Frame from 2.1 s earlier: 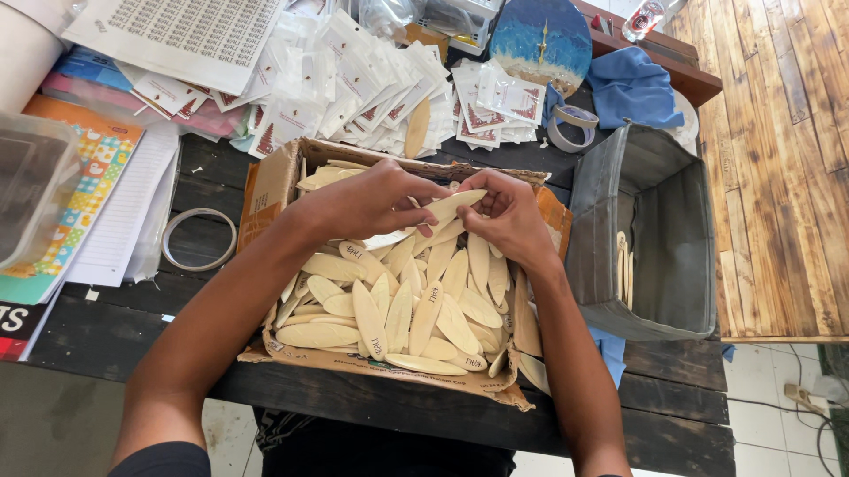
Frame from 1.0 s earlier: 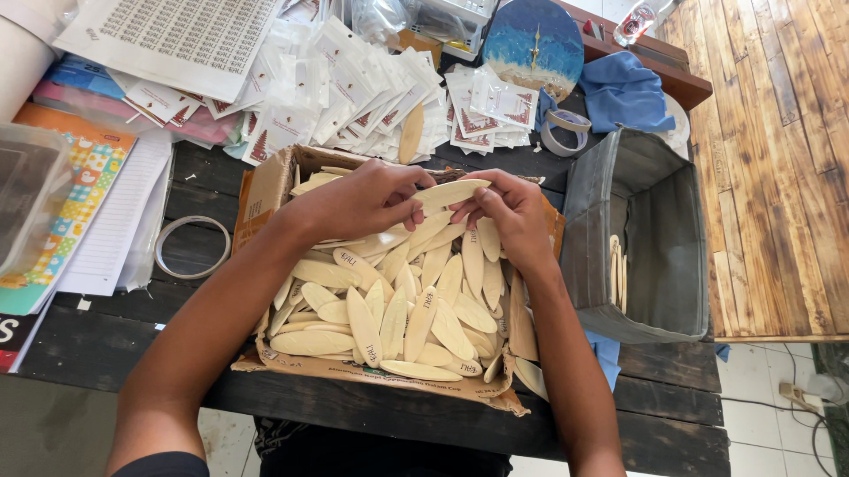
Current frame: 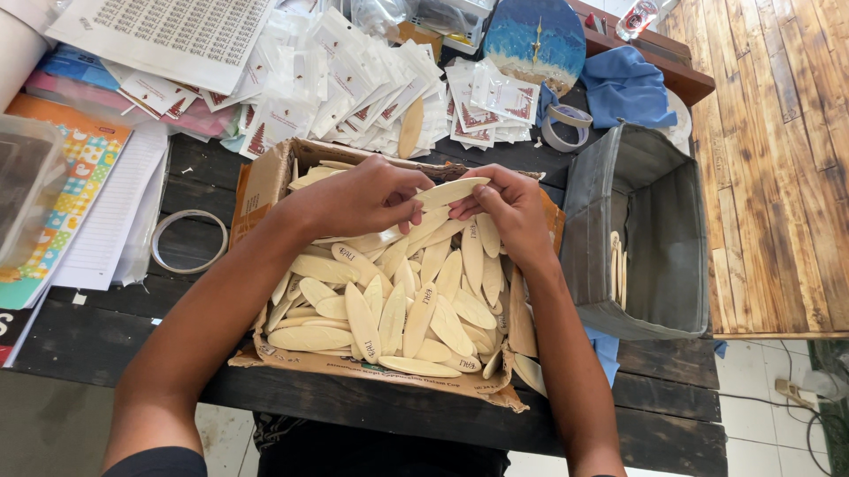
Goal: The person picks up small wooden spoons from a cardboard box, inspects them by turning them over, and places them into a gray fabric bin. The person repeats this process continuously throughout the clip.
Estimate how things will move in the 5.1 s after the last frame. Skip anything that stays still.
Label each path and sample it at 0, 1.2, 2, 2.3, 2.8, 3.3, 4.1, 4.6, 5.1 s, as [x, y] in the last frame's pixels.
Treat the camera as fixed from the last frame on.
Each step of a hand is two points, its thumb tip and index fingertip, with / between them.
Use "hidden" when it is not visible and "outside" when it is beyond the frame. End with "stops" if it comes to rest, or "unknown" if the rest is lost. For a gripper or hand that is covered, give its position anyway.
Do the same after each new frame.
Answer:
left hand: [416, 205]/[431, 207] [417, 207]/[418, 212] [415, 207]/[419, 215] [415, 206]/[426, 211] [415, 204]/[424, 210] [413, 202]/[426, 211] [412, 204]/[424, 213] [414, 204]/[423, 215] [414, 213]/[420, 222]

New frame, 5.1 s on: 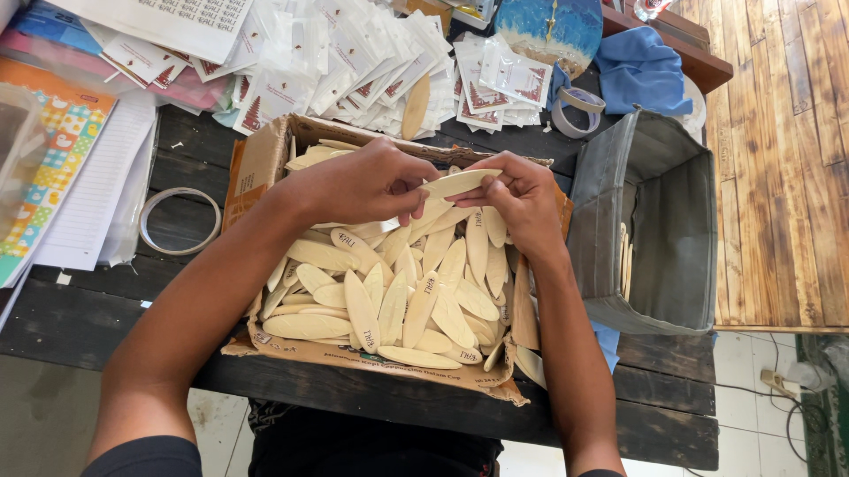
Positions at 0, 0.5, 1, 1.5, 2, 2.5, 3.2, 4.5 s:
left hand: [418, 199]/[425, 209] [424, 187]/[430, 194] [425, 190]/[446, 192] [431, 196]/[449, 200] [426, 179]/[435, 190] [417, 186]/[433, 194] [420, 202]/[424, 212] [418, 184]/[439, 189]
right hand: [487, 180]/[468, 169] [478, 180]/[465, 167] [466, 187]/[465, 172] [469, 182]/[471, 173] [481, 175]/[462, 169] [471, 186]/[458, 176] [463, 194]/[450, 184] [482, 175]/[466, 163]

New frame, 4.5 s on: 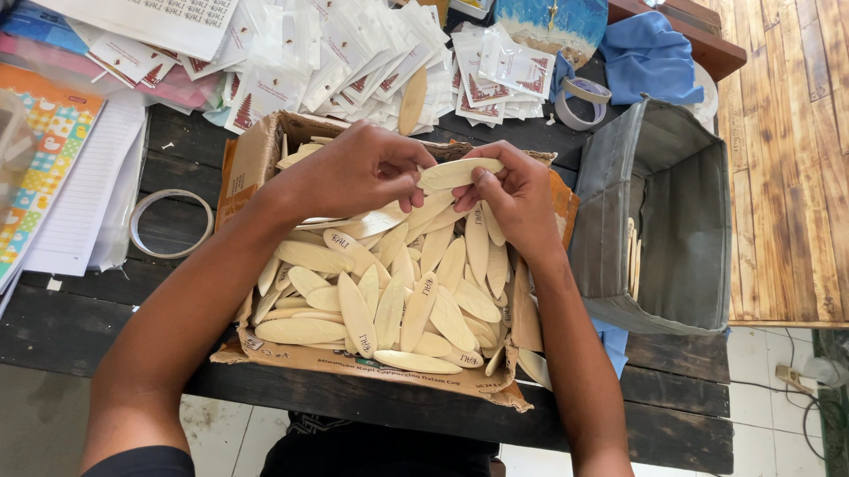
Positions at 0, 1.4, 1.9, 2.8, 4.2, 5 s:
left hand: [412, 181]/[435, 185] [414, 186]/[414, 185] [417, 185]/[412, 183] [419, 194]/[407, 179] [420, 184]/[404, 179] [423, 180]/[405, 186]
right hand: [480, 171]/[464, 158] [475, 173]/[464, 163] [475, 174]/[462, 163] [468, 177]/[456, 167] stops

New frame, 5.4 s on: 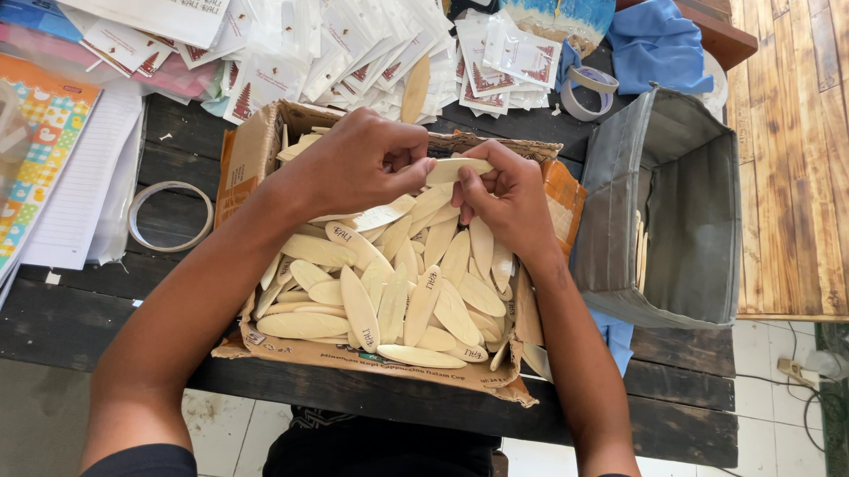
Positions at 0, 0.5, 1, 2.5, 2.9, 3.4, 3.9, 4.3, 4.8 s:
flat oval wooden spoon: [448, 170] [444, 173] [445, 170] [450, 182] [442, 182] [441, 187] [450, 185] [459, 184] [456, 176]
left hand: [426, 168]/[403, 177] [426, 176]/[397, 179] [426, 180]/[399, 180] [425, 194]/[404, 208] [432, 191]/[393, 195] [424, 190]/[384, 201] [423, 202]/[417, 215] [427, 200]/[428, 215] [420, 185]/[427, 199]
right hand: [463, 172]/[452, 165] [460, 175]/[451, 166] [464, 172]/[452, 165] [459, 189]/[452, 174] [457, 191]/[442, 171] [452, 194]/[437, 177] [466, 181]/[444, 160] [471, 178]/[450, 163] [459, 180]/[454, 157]

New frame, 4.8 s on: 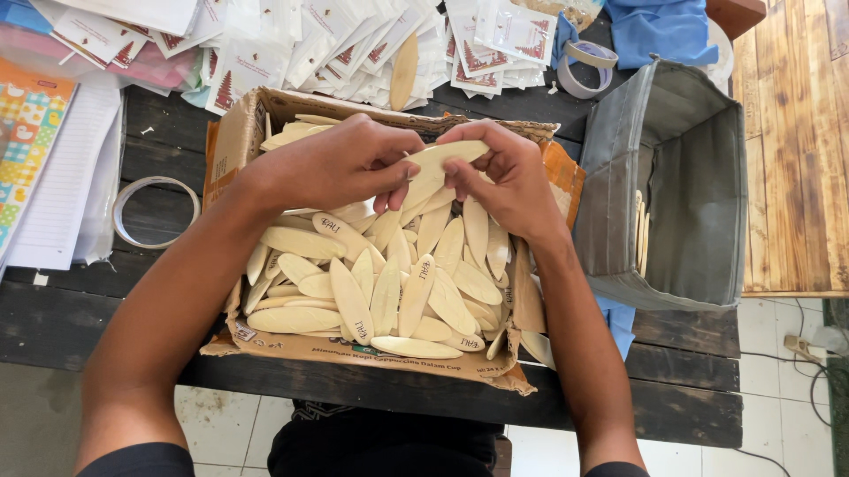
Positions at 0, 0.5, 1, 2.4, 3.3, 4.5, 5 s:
flat oval wooden spoon: [444, 160] [443, 147] [446, 143] [449, 136] [461, 150] [452, 129] [530, 118]
left hand: [406, 171]/[415, 186] [411, 166]/[415, 181] [405, 153]/[410, 173] [414, 148]/[402, 176] [425, 162]/[403, 189] [422, 150]/[428, 154] [425, 163]/[459, 114]
right hand: [448, 165]/[443, 141] [486, 129]/[456, 131] [496, 138]/[456, 122] [494, 128]/[460, 117] [457, 151]/[459, 144] [490, 120]/[480, 110] [575, 116]/[578, 107]

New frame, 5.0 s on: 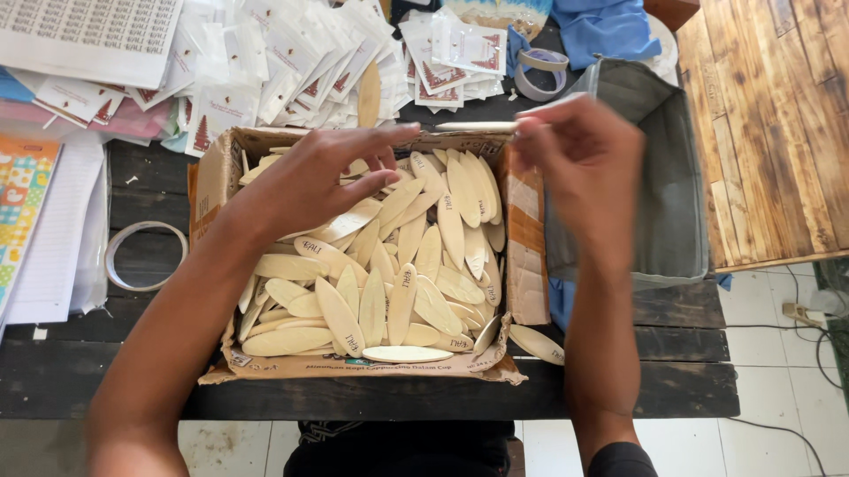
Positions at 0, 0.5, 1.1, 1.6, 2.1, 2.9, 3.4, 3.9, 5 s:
flat oval wooden spoon: [480, 127] [672, 197] hidden hidden hidden hidden hidden hidden hidden
flat oval wooden spoon: hidden hidden hidden hidden [375, 196] [396, 162] [389, 157] [386, 174] [384, 165]
left hand: [392, 179]/[417, 131] [392, 183]/[408, 165] [382, 185]/[384, 180] [377, 196]/[371, 200] [380, 192]/[362, 198] [378, 171]/[386, 166] [382, 175]/[382, 161] [388, 179]/[383, 182] [377, 168]/[395, 160]
right hand: [519, 121]/[521, 113] [680, 192]/[688, 195] [649, 173]/[649, 184] [416, 214]/[409, 216] [398, 199]/[399, 195] [419, 163]/[417, 152] [412, 163]/[414, 153] [401, 169]/[399, 163] [422, 154]/[421, 148]

